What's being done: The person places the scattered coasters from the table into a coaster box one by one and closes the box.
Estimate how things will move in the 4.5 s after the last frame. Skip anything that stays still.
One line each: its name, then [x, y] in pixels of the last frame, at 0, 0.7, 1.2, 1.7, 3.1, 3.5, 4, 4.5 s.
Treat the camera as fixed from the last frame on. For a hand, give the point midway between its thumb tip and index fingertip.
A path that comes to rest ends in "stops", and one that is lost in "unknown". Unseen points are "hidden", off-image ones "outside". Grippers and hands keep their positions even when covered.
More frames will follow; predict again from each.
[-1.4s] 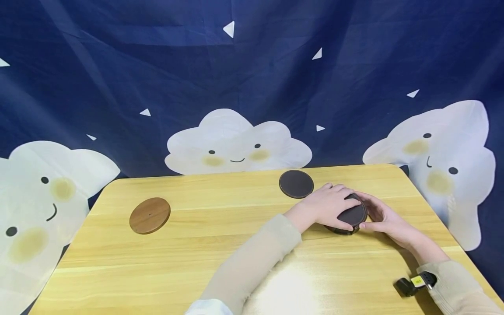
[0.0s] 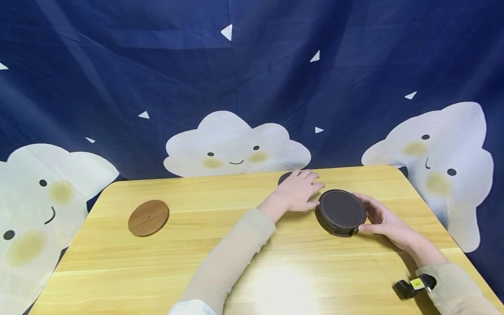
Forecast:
black round coaster: [294, 185] [294, 185] [296, 185] [297, 185] [304, 189] [319, 193] [336, 202] [344, 208]
left hand: [321, 194] [311, 192] [312, 189] [311, 190] [317, 194] [332, 197] [349, 207] [357, 212]

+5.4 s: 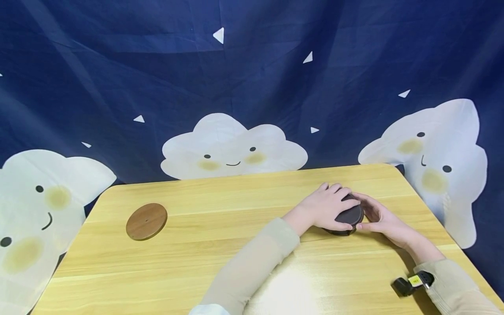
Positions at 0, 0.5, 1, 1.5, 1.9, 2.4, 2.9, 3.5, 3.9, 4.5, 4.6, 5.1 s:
left hand: [357, 216] [357, 218] [353, 216] [336, 208] [315, 202] [279, 205] [244, 210] [220, 217] [197, 217] [172, 219] [169, 219] [158, 220]

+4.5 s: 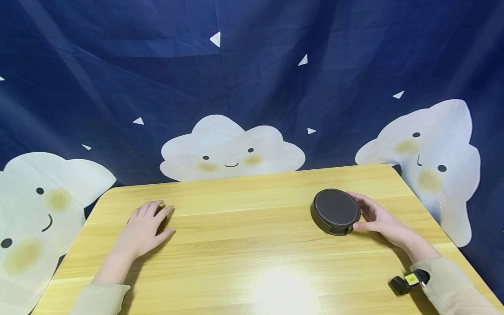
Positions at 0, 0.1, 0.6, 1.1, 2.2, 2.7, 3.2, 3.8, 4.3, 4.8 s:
round wooden lid: [146, 222] [146, 222] [146, 222] [148, 221] [156, 219] [174, 217] [195, 212] [219, 209] [239, 207] [258, 205]
left hand: [171, 219] [168, 220] [157, 221] [157, 220] [165, 220] [182, 217] [203, 214] [227, 212] [248, 210] [267, 209]

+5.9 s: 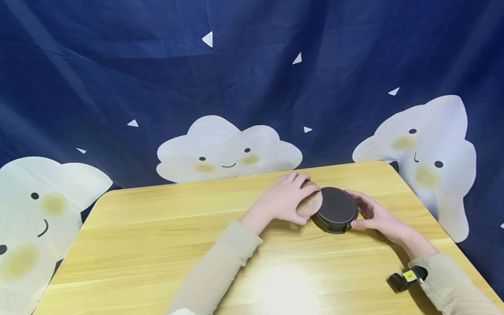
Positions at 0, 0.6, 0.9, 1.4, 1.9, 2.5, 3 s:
round wooden lid: [303, 199] [324, 201] [330, 202] [338, 205] [338, 206] [338, 205] hidden
left hand: [312, 205] [333, 206] [340, 208] [349, 210] stops

